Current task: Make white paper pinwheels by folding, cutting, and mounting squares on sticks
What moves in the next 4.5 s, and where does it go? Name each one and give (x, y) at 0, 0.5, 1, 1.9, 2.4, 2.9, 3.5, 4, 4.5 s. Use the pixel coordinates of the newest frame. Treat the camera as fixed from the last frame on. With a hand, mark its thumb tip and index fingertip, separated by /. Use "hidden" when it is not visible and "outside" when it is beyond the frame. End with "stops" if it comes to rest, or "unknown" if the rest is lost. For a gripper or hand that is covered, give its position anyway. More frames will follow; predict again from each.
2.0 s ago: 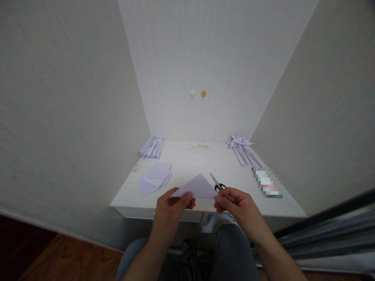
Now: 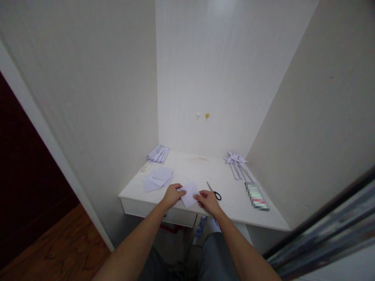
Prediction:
creased white paper square: (189, 194) (193, 186) (192, 190) (194, 189) (194, 190) (194, 185) (191, 193) (193, 195) (201, 191)
right hand: (194, 194)/(194, 193) (193, 188)/(193, 192) (193, 187)/(193, 189) (202, 185)/(199, 182) (195, 184)/(195, 187) (198, 182)/(197, 186) (192, 186)/(193, 189) (195, 187)/(196, 193) (204, 185)/(205, 190)

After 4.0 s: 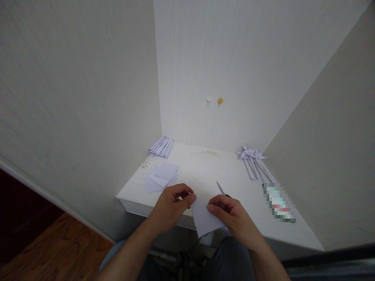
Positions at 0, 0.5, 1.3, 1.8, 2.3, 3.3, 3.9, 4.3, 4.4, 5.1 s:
creased white paper square: (204, 218) (213, 205) (210, 209) (207, 222) (188, 217) (142, 206) (171, 187) (171, 182) (174, 183) (150, 202)
black-handled scissors: (223, 192) (223, 192) (223, 192) (223, 192) (223, 192) (223, 192) (221, 196) (229, 197) (229, 197) (176, 218)
left hand: (197, 196)/(194, 200) (204, 201)/(202, 187) (202, 208)/(202, 192) (197, 212)/(202, 210) (175, 216)/(180, 210) (133, 200)/(135, 201) (163, 186)/(158, 186) (165, 184)/(165, 182) (166, 183)/(166, 181) (146, 204)/(143, 203)
right hand: (207, 206)/(208, 212) (219, 199)/(218, 203) (204, 208)/(203, 209) (215, 213)/(213, 209) (200, 210)/(198, 212) (159, 160)/(160, 159) (225, 203)/(227, 205) (227, 202)/(232, 214) (227, 202)/(234, 215) (188, 208)/(190, 204)

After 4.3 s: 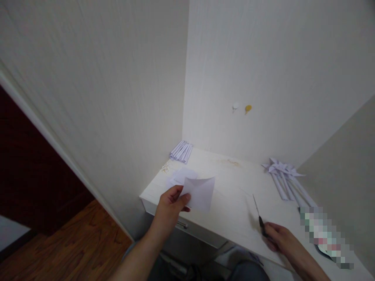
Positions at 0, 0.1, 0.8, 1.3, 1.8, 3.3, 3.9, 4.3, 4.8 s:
creased white paper square: (199, 193) (202, 194) (173, 208) (165, 204) (181, 199) (199, 187) (238, 185) (251, 190) (285, 206)
black-handled scissors: (260, 218) (259, 218) (196, 228) (208, 215) (225, 211) (241, 221) (273, 191) (288, 194) (317, 219)
left hand: (193, 194)/(191, 191) (195, 193)/(193, 190) (170, 210)/(166, 208) (161, 207)/(158, 204) (177, 203)/(175, 201) (192, 186)/(190, 184) (231, 183)/(225, 179) (244, 189)/(239, 185) (285, 209)/(279, 204)
right hand: (256, 223)/(263, 239) (258, 224)/(265, 241) (211, 222)/(211, 217) (204, 211)/(206, 217) (222, 209)/(228, 218) (240, 227)/(244, 237) (252, 195)/(249, 189) (265, 190)/(263, 192) (300, 216)/(300, 213)

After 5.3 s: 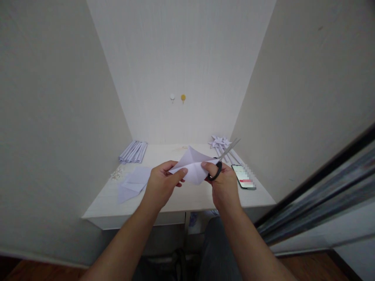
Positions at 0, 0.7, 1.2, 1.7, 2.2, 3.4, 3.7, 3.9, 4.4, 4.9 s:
creased white paper square: (194, 165) (182, 156) (173, 151) (168, 145) (169, 149) (167, 152) stops
black-handled scissors: (221, 158) (209, 158) (201, 160) (187, 192) (183, 192) stops
left hand: (188, 168)/(187, 168) (176, 163)/(175, 166) (172, 166)/(172, 173) (166, 162)/(166, 171) (167, 165)/(167, 175) (168, 170)/(168, 183) stops
right hand: (203, 161)/(203, 162) (191, 163)/(195, 170) (187, 167)/(189, 173) (172, 206)/(182, 210) (168, 208)/(185, 212) (165, 213)/(181, 214) (165, 213)/(185, 215) (167, 211)/(187, 214) (170, 208)/(190, 212) (171, 208)/(190, 213)

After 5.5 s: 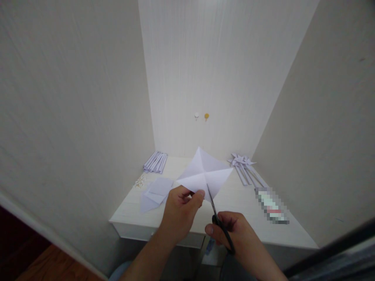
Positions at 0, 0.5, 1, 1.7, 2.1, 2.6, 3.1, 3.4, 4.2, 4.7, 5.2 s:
creased white paper square: (204, 173) (207, 176) (206, 176) (206, 177) (206, 176) (206, 176) (205, 174) (193, 171) (209, 179) (205, 179) (198, 172)
black-handled scissors: (215, 214) (215, 212) (215, 212) (215, 210) (215, 210) (215, 211) (215, 212) (234, 210) (236, 187) (230, 189) (210, 220)
left hand: (205, 191)/(202, 202) (208, 195)/(206, 207) (208, 195)/(206, 206) (208, 195)/(206, 207) (207, 195)/(205, 208) (206, 194)/(204, 208) (205, 192)/(203, 206) (190, 188)/(187, 198) (205, 190)/(204, 197) (204, 192)/(202, 206) (197, 187)/(195, 201)
right hand: (201, 227)/(221, 236) (201, 225)/(219, 234) (202, 224)/(220, 234) (202, 224)/(220, 233) (201, 222)/(218, 234) (203, 224)/(219, 234) (200, 226)/(219, 236) (216, 222)/(224, 225) (216, 191)/(218, 198) (213, 199)/(215, 205) (196, 238)/(208, 245)

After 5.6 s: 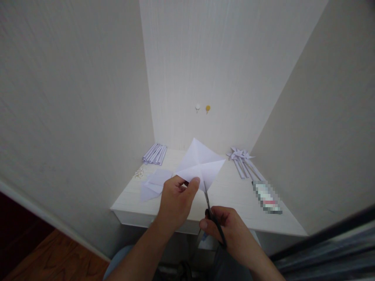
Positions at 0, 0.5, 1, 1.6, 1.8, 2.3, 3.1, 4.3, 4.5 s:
creased white paper square: (200, 164) (199, 164) (200, 163) (199, 164) (200, 164) (202, 166) (203, 169) (202, 169) (185, 159)
left hand: (199, 178)/(197, 192) (198, 177)/(195, 193) (199, 178)/(196, 192) (199, 177)/(197, 192) (200, 178)/(197, 192) (202, 180)/(199, 195) (203, 182)/(202, 197) (201, 182)/(199, 195) (183, 173)/(179, 182)
right hand: (195, 222)/(210, 230) (196, 222)/(210, 231) (198, 221)/(214, 231) (199, 219)/(214, 230) (199, 219)/(215, 230) (197, 216)/(213, 230) (198, 215)/(213, 228) (199, 227)/(212, 236) unknown

